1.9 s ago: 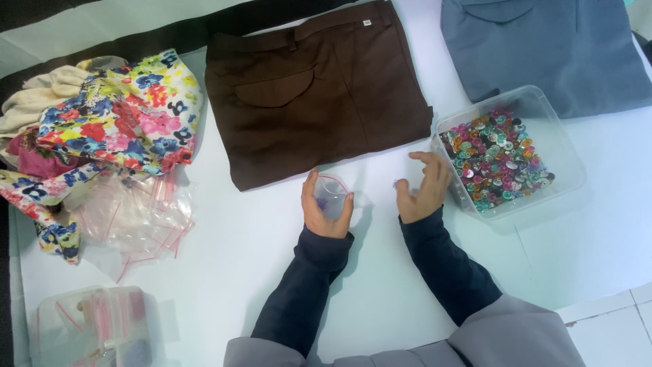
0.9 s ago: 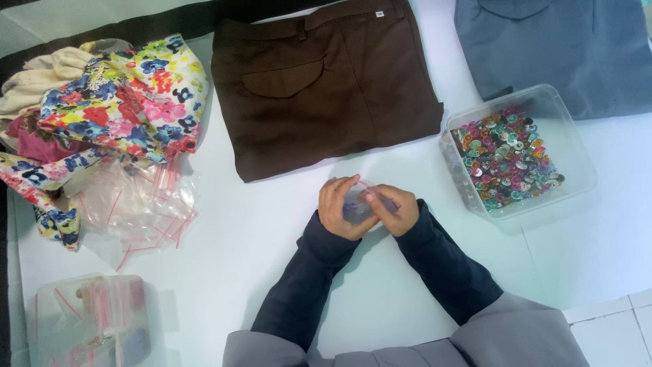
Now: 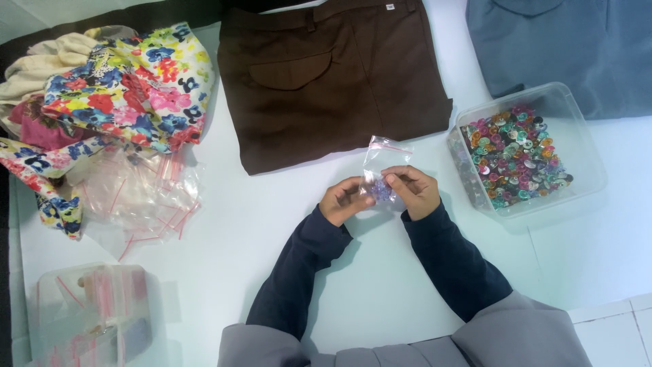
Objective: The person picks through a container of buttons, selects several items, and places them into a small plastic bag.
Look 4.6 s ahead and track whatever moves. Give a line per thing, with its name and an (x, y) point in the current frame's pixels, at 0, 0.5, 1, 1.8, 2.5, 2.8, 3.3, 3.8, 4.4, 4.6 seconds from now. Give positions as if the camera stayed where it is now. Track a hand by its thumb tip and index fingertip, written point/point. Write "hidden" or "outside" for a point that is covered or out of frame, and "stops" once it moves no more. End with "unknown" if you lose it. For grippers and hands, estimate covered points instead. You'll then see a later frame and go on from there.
small zip bag of purple buttons: (384, 173) (382, 168) (376, 180) (375, 176) (368, 174) (368, 183) (361, 181) (366, 171) stops
left hand: (376, 200)/(374, 182) (370, 188)/(369, 176) (369, 185)/(369, 185) (366, 186)/(367, 186) (378, 195)/(373, 174) (381, 195)/(374, 178) (365, 185)/(367, 184) (367, 182)/(370, 180) (367, 186)/(364, 173) (367, 183)/(364, 172)
right hand: (390, 174)/(386, 172) (383, 177)/(380, 174) (378, 182)/(376, 178) (376, 184)/(375, 181) (385, 184)/(379, 177) (386, 185)/(380, 179) (382, 186)/(378, 175) (387, 181)/(384, 176) stops

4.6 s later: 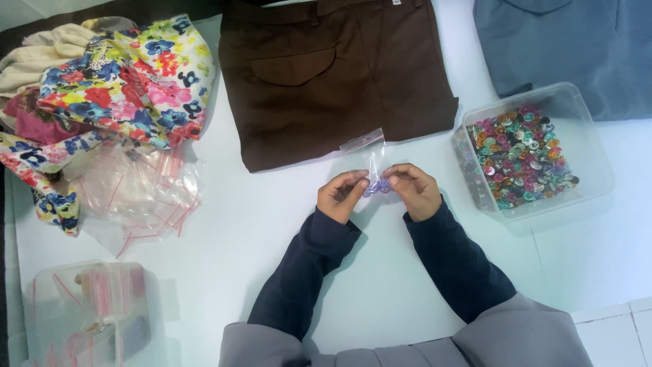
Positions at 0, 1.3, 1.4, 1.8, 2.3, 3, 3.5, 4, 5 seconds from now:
small zip bag of purple buttons: (368, 165) (378, 190) (381, 193) (375, 193) (377, 198) (378, 199) (382, 207) (376, 202) (377, 194)
left hand: (368, 181)/(366, 171) (368, 188)/(371, 183) (373, 192)/(371, 185) (366, 183)/(363, 175) (364, 183)/(361, 182) (370, 183)/(367, 180) (377, 189)/(375, 186) (372, 186)/(369, 183) (360, 177)/(359, 181)
right hand: (390, 176)/(387, 172) (393, 179)/(391, 178) (393, 177)/(391, 176) (385, 180)/(385, 174) (390, 175)/(388, 176) (389, 178)/(388, 177) (377, 188)/(377, 184) (382, 182)/(381, 181) (396, 174)/(394, 172)

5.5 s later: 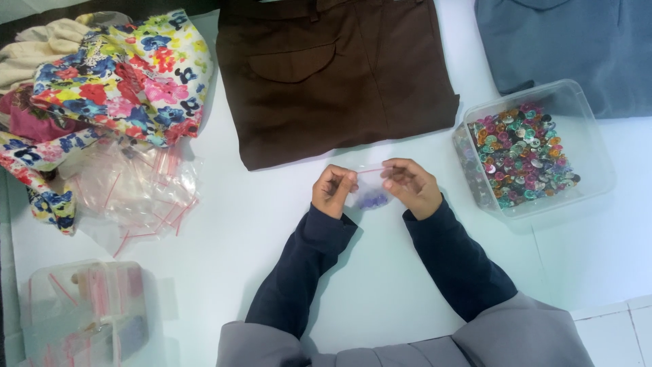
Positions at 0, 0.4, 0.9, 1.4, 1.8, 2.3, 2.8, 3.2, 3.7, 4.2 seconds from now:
small zip bag of purple buttons: (370, 188) (381, 174) (372, 170) (375, 167) (376, 163) (371, 171) (355, 182) (280, 217) (200, 280) (52, 366)
left hand: (353, 173)/(354, 177) (375, 189)/(365, 169) (368, 180)/(363, 167) (367, 180)/(368, 174) (364, 180)/(367, 176) (362, 179)/(365, 172) (350, 187)/(352, 183) (272, 226)/(273, 221) (200, 288)/(204, 287) outside
right hand: (384, 180)/(386, 167) (395, 173)/(392, 173) (387, 176)/(386, 171) (386, 176)/(384, 172) (384, 176)/(381, 173) (383, 176)/(379, 173) (363, 184)/(361, 180) (286, 219)/(285, 216) (213, 276)/(209, 268) (74, 322)/(71, 317)

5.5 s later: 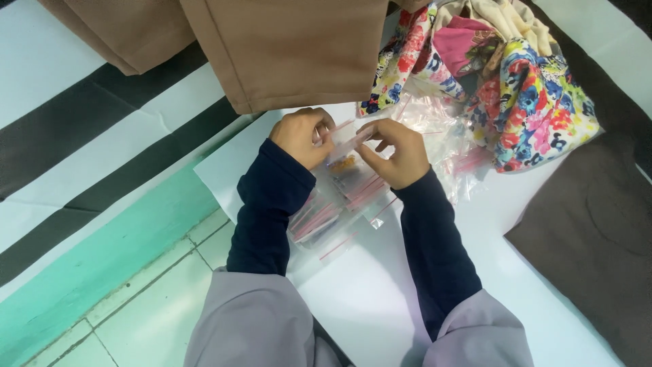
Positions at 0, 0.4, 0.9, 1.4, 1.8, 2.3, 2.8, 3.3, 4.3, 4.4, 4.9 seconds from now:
left hand: (326, 140)/(328, 131) (326, 146)/(329, 136) (347, 175)/(339, 141) (337, 160)/(338, 137) (331, 155)/(335, 146) (330, 152)/(335, 143) (330, 154)/(334, 145) (334, 152)/(333, 144) (331, 152)/(332, 151) (332, 155)/(332, 151) (340, 153)/(340, 143)
right hand: (357, 145)/(362, 136) (362, 165)/(352, 152) (356, 161)/(351, 153) (377, 194)/(363, 169) (363, 175)/(354, 166) (366, 170)/(359, 167) (371, 172)/(364, 171) (367, 172)/(358, 168) (332, 172)/(336, 168) (328, 173)/(339, 168) (356, 159)/(349, 149)

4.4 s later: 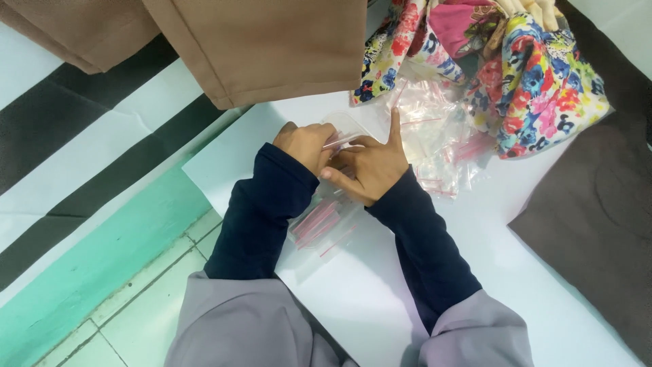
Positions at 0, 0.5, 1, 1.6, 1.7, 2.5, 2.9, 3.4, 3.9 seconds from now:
left hand: (326, 148)/(327, 144) (335, 146)/(335, 136) (382, 204)/(372, 173) (387, 236)/(389, 221) (387, 236)/(391, 222) (506, 306)/(518, 286) (563, 366)/(581, 348) outside outside
right hand: (322, 168)/(334, 162) (349, 152)/(343, 142) (419, 194)/(408, 179) (401, 237)/(400, 228) (405, 241)/(403, 232) (525, 313)/(531, 302) outside outside outside

